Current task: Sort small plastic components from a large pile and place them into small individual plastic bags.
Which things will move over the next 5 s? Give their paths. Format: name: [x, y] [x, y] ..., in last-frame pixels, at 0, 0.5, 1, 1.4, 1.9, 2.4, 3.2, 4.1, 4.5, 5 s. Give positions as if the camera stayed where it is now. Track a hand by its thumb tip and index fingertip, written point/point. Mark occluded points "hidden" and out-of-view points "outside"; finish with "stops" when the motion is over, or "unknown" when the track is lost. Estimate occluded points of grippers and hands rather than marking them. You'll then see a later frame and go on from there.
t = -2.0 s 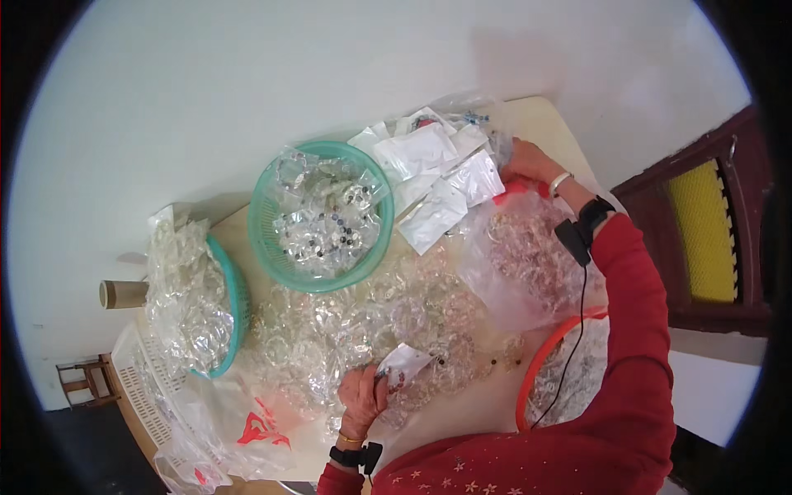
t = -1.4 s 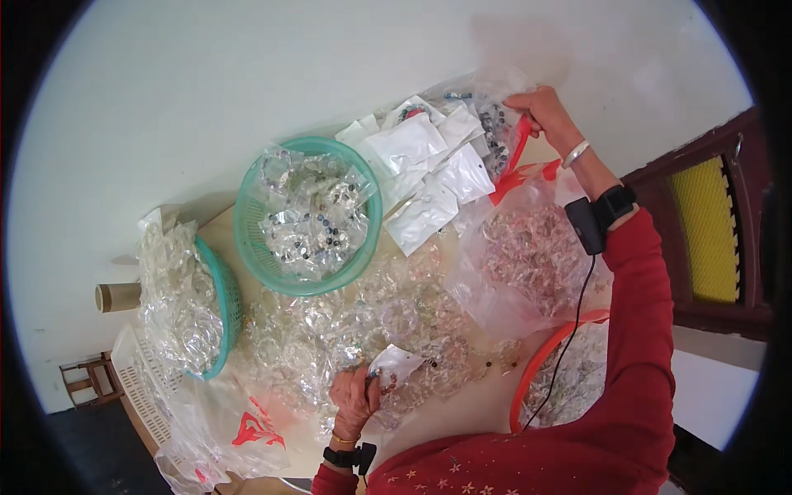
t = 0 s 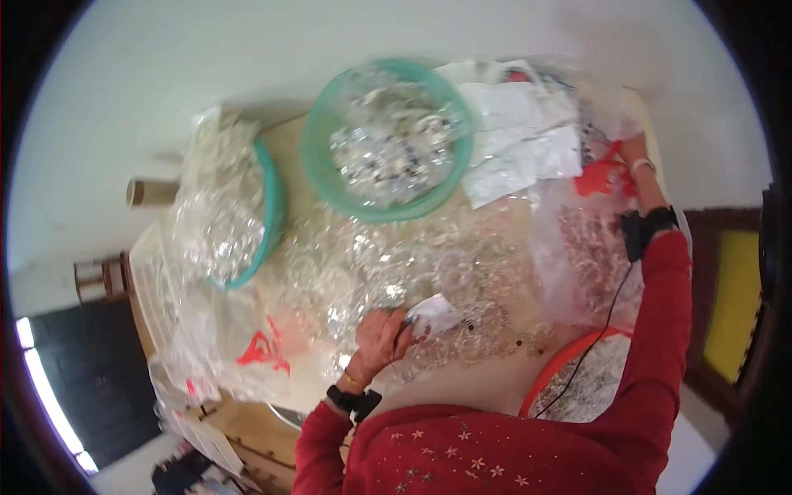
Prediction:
white pouch with beaded bracelet: [429, 318] [431, 289] [310, 360] [335, 368] [258, 396] [234, 395] [196, 391] [250, 353] [253, 332] [231, 319]
plastic bag of dark bead bracelets: [592, 134] [551, 118] hidden hidden hidden hidden hidden hidden hidden hidden
small clear packet with pink bracelet: hidden hidden [324, 373] [351, 371] [363, 369] [297, 416] [248, 335] hidden hidden hidden
left hand: [406, 325]/[402, 310] [407, 300]/[403, 291] [302, 373]/[303, 355] [329, 388]/[330, 373] [261, 412]/[259, 394] [255, 378]/[252, 373] [199, 401]/[201, 389] [256, 375]/[240, 360] [302, 356]/[295, 341] [275, 345]/[262, 332]
right hand: [614, 130]/[614, 118] [598, 161]/[588, 119] [339, 382]/[317, 347] [350, 383]/[348, 350] [362, 374]/[361, 355] [298, 412]/[296, 408] [245, 343]/[242, 311] [260, 337]/[243, 291] [287, 349]/[266, 309] [424, 367]/[429, 342]

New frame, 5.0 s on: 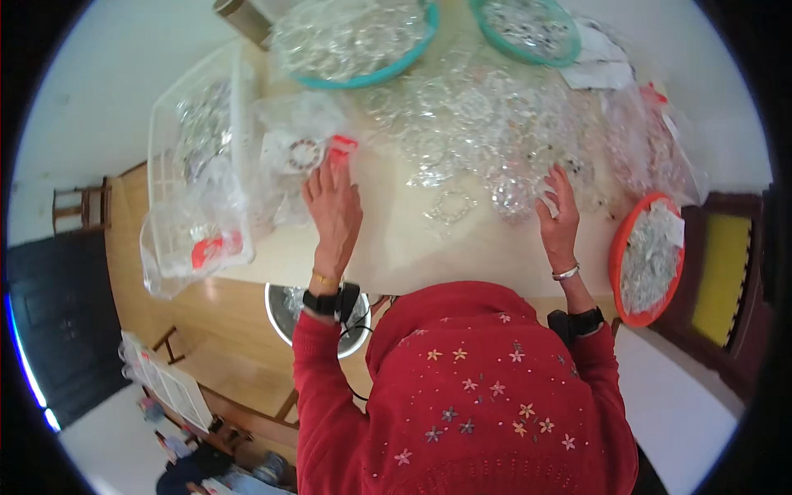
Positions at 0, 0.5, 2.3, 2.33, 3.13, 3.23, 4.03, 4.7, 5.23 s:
left hand: [354, 187]/[347, 164] [451, 191]/[457, 175] [505, 202]/[521, 175] [504, 202]/[520, 176] [572, 133]/[571, 127] [583, 125]/[585, 118] [575, 106]/[583, 97] [568, 102]/[574, 90] [557, 111]/[558, 96]
right hand: [539, 203]/[553, 167] [569, 206]/[591, 189] [565, 205]/[578, 186] [564, 206]/[576, 186] [562, 203]/[572, 188] stops

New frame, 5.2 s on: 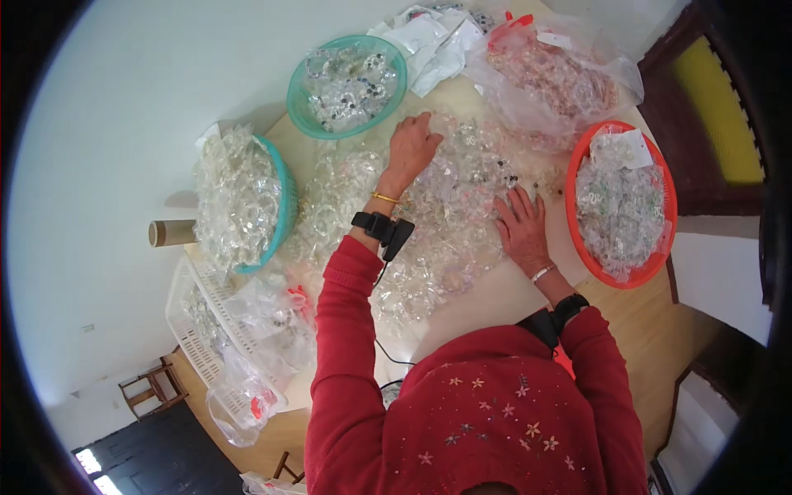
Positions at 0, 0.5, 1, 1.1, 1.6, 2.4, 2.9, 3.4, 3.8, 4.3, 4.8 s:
small clear packet with brown bead bracelet: [551, 182] [550, 177] [525, 172] [512, 162] [442, 159] hidden hidden hidden hidden hidden hidden
left hand: [437, 135]/[428, 118] [529, 187]/[532, 178] [514, 172]/[516, 161] [501, 168]/[505, 159] [437, 177]/[438, 162] [393, 247]/[395, 234] [452, 273]/[447, 268] [419, 208]/[409, 194] [472, 225]/[476, 208] [461, 156]/[453, 143] [429, 130]/[429, 115]
right hand: [500, 220]/[500, 199] [499, 227]/[495, 210] [501, 224]/[497, 206] [501, 223]/[497, 205] [501, 219]/[494, 201] [502, 216]/[495, 199] [509, 204]/[512, 183] [508, 204]/[515, 184] [508, 208]/[511, 190] [509, 211]/[505, 195] unknown

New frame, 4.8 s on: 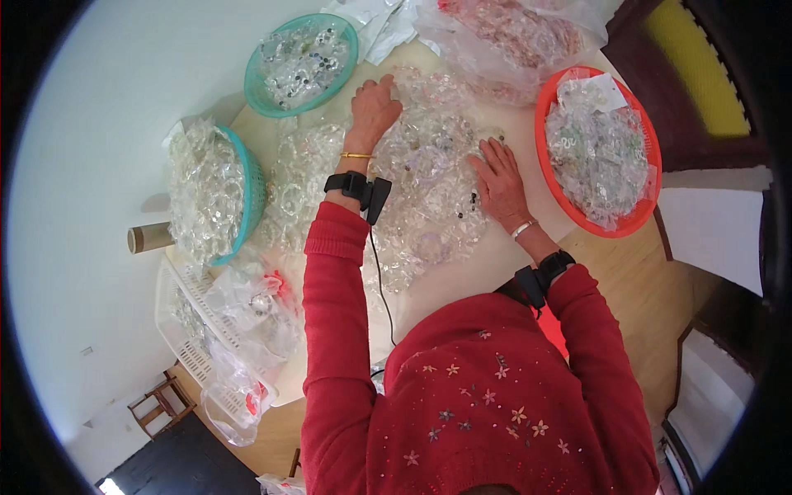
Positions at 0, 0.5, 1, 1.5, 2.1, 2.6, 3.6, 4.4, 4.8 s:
small clear bracelet packet: hidden hidden hidden hidden hidden [387, 277] [385, 279] [287, 222] hidden
left hand: [390, 99]/[389, 85] [383, 154]/[394, 136] [344, 222]/[347, 209] [363, 244]/[348, 227] [367, 306]/[338, 291] [378, 294]/[364, 291] [374, 295]/[378, 295] [310, 239]/[305, 226] [303, 211]/[296, 203]

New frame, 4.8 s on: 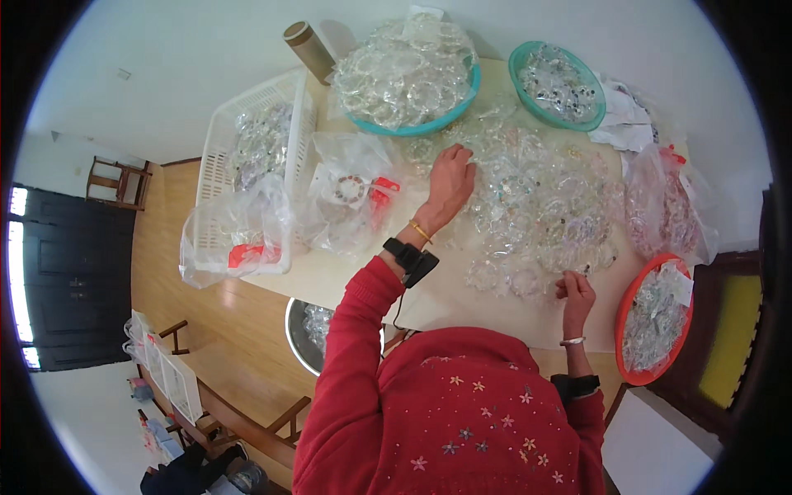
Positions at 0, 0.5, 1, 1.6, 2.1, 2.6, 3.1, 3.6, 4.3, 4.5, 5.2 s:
small clear bracelet packet: hidden hidden [507, 115] [462, 160] [448, 83] hidden hidden hidden hidden hidden hidden
left hand: [468, 165]/[469, 156] [502, 115]/[497, 91] [492, 130]/[491, 127] [462, 150]/[467, 152] [428, 80]/[443, 78] [442, 165]/[436, 143] [494, 202]/[500, 179] [493, 131]/[481, 120] [473, 84]/[469, 69] [460, 165]/[453, 140] [428, 192]/[415, 172]
right hand: [568, 274]/[561, 274] [593, 261]/[607, 247] stops

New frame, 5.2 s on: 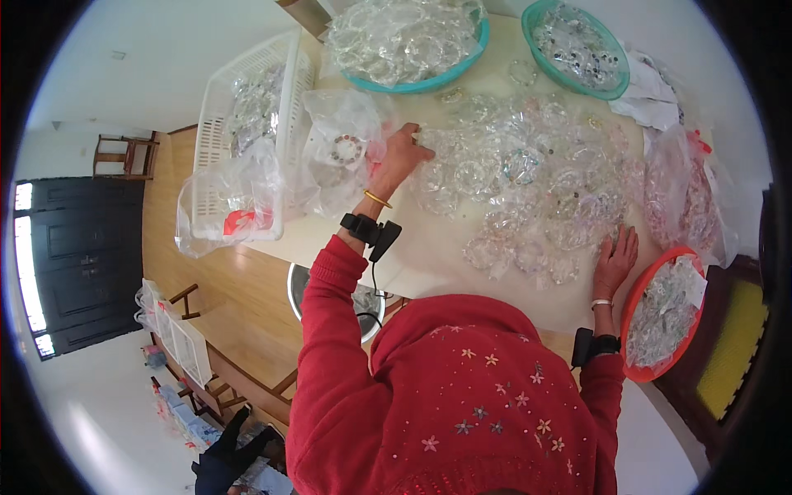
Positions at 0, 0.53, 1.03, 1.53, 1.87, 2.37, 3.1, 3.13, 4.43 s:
small clear packet with crystal bracelet: [427, 142] [446, 127] [450, 143] [479, 153] [487, 179] [484, 189] [500, 202] [501, 202] [521, 203]
left hand: [432, 151]/[420, 130] [435, 131]/[433, 131] [437, 134]/[437, 134] [465, 153]/[461, 155] [464, 180]/[470, 179] [464, 197]/[466, 191] [470, 196]/[475, 201] [471, 198]/[476, 202] [465, 210]/[472, 205]
right hand: [611, 237]/[625, 225] [611, 236]/[624, 224] [610, 234]/[624, 222] [572, 206]/[569, 190] [509, 169]/[501, 168] [515, 177]/[510, 172] [525, 189]/[521, 188] [526, 188]/[522, 187] [536, 198]/[537, 197]

